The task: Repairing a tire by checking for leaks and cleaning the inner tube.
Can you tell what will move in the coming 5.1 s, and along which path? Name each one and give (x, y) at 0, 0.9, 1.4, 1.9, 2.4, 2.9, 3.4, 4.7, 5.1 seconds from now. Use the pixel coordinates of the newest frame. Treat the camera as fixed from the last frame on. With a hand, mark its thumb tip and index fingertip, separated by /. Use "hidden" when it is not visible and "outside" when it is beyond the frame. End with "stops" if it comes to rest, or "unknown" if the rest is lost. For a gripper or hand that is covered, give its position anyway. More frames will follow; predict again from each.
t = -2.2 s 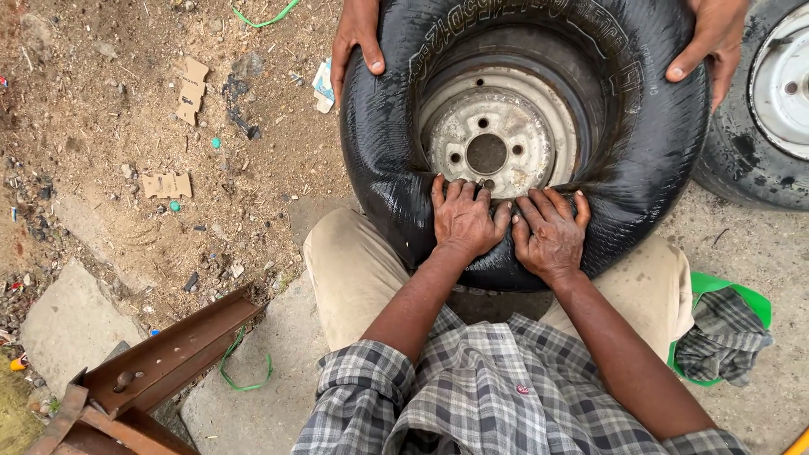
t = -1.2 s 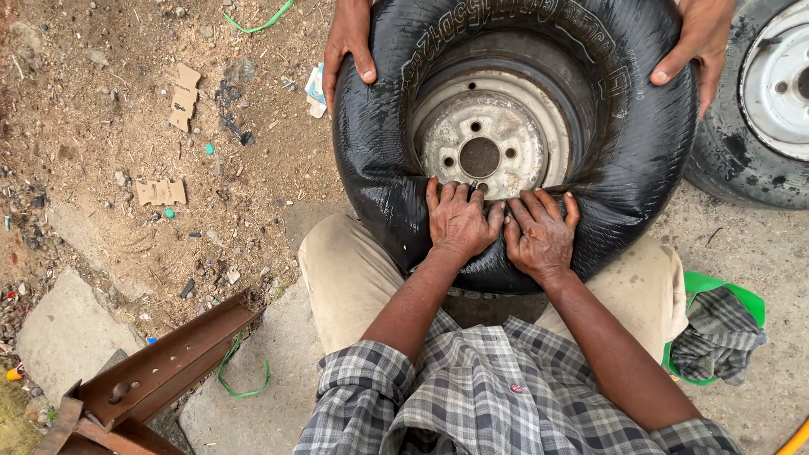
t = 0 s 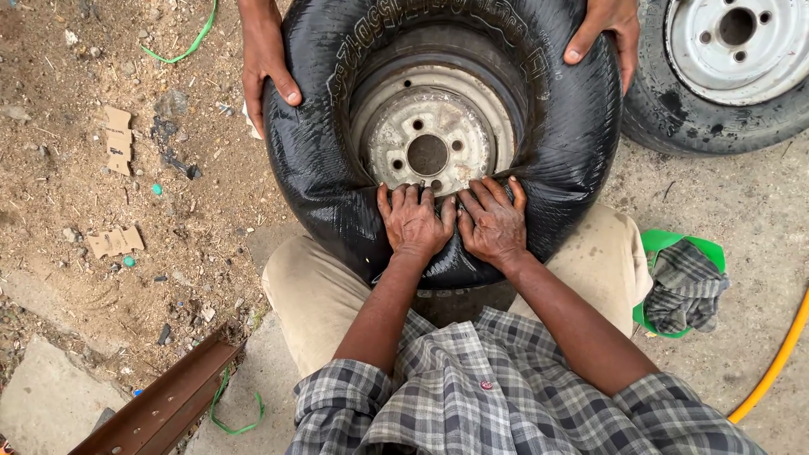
black rubber inner tube: (442, 116) (448, 116) (450, 112) (452, 115) (453, 114) (454, 133) (456, 146) (414, 144) (419, 183)
left hand: (450, 199)/(427, 193) (451, 197)/(430, 189) (452, 195)/(431, 188) (452, 194)/(431, 189) (456, 191)/(437, 188) (296, 230)/(310, 180) (302, 211)/(313, 179) (226, 120)/(203, 103) (290, 173)/(270, 160)
right hand: (462, 213)/(463, 192) (462, 210)/(460, 191) (462, 209)/(461, 190) (463, 208)/(462, 189) (470, 204)/(469, 187) (511, 292)/(499, 220) (574, 236)/(557, 206) (603, 63)/(615, 48) (573, 130)/(584, 109)

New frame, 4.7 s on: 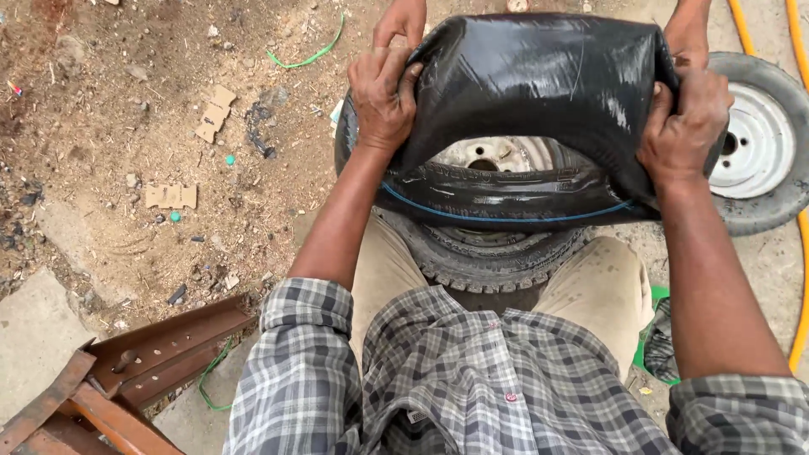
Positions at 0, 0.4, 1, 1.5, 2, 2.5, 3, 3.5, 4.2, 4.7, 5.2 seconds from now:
black rubber inner tube: (531, 120) (519, 156) (511, 168) (510, 169) (503, 159) (501, 150) (503, 151) (501, 158) stops
left hand: (417, 68)/(412, 51) (436, 121)/(431, 104) (433, 136)/(424, 130) (456, 109)/(431, 85) (440, 103)/(415, 76) (433, 105)/(409, 81) (431, 107)/(406, 84) (430, 111)/(394, 88) (430, 114)/(389, 94) stops
right hand: (666, 97)/(675, 89) (633, 146)/(644, 131) (611, 180)/(617, 140) (570, 143)/(614, 124) (570, 128)/(615, 112) (570, 130)/(613, 113) (568, 129)/(611, 112) (567, 131)/(612, 117) (566, 135)/(617, 124) (564, 135)/(612, 123) (561, 135)/(609, 121)

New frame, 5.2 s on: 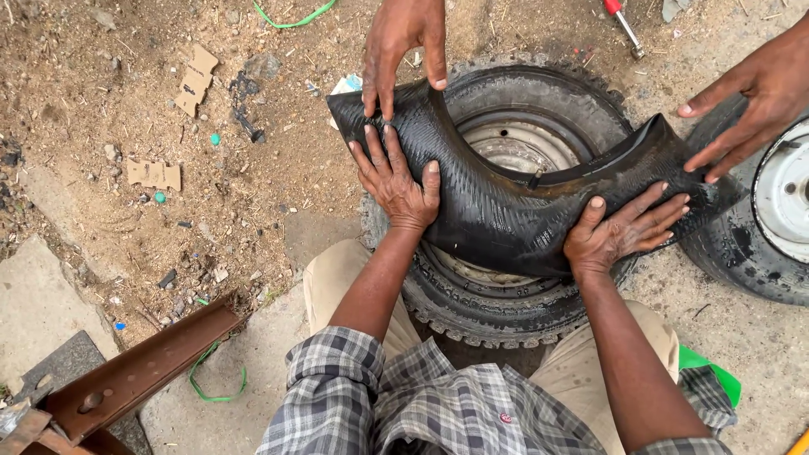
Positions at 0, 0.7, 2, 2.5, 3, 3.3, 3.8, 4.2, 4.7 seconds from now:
right hand: (600, 196)/(667, 185) (596, 194)/(662, 182) (591, 191)/(653, 179) (591, 192)/(655, 181) (589, 188)/(652, 179) (589, 188)/(651, 178) stops

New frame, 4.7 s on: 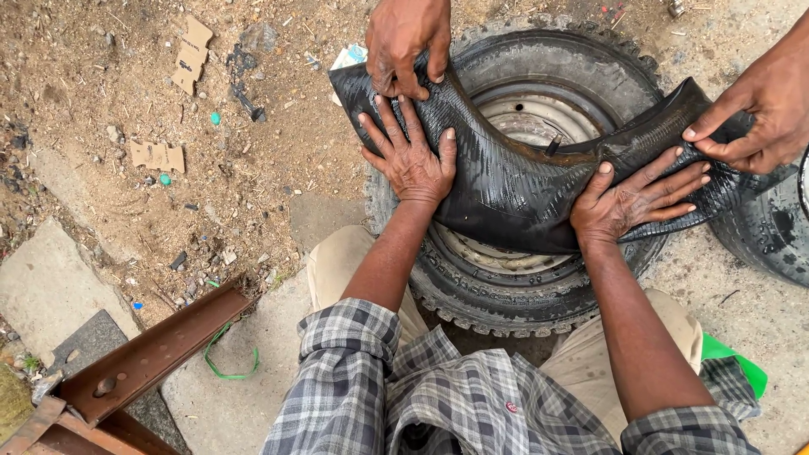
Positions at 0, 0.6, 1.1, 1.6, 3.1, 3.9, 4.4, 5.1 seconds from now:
right hand: (611, 161)/(679, 149) (610, 157)/(678, 149) (590, 154)/(655, 146) (591, 159)/(658, 150) (585, 159)/(651, 143) (580, 158)/(646, 143) (578, 159)/(642, 145) (576, 158)/(638, 143)

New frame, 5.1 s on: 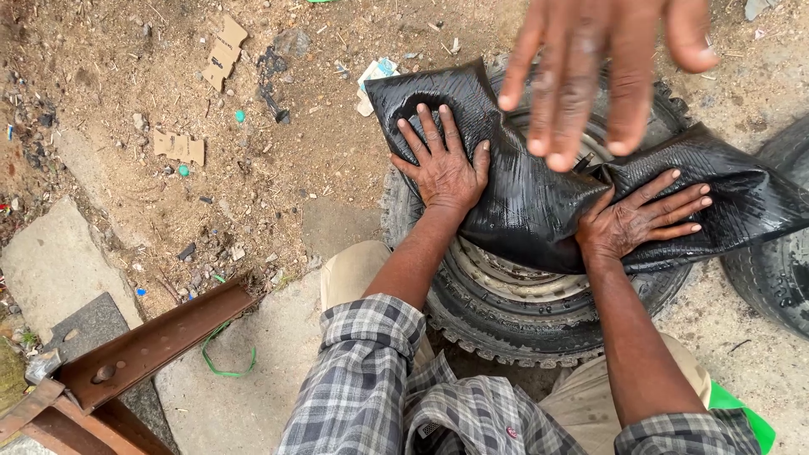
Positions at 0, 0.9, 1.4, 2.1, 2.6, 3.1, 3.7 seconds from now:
right hand: (611, 183)/(678, 175) (610, 189)/(677, 176) (608, 190)/(678, 176) (579, 173)/(679, 174) (578, 171)/(670, 164) (588, 181)/(672, 170) (606, 186)/(674, 170)

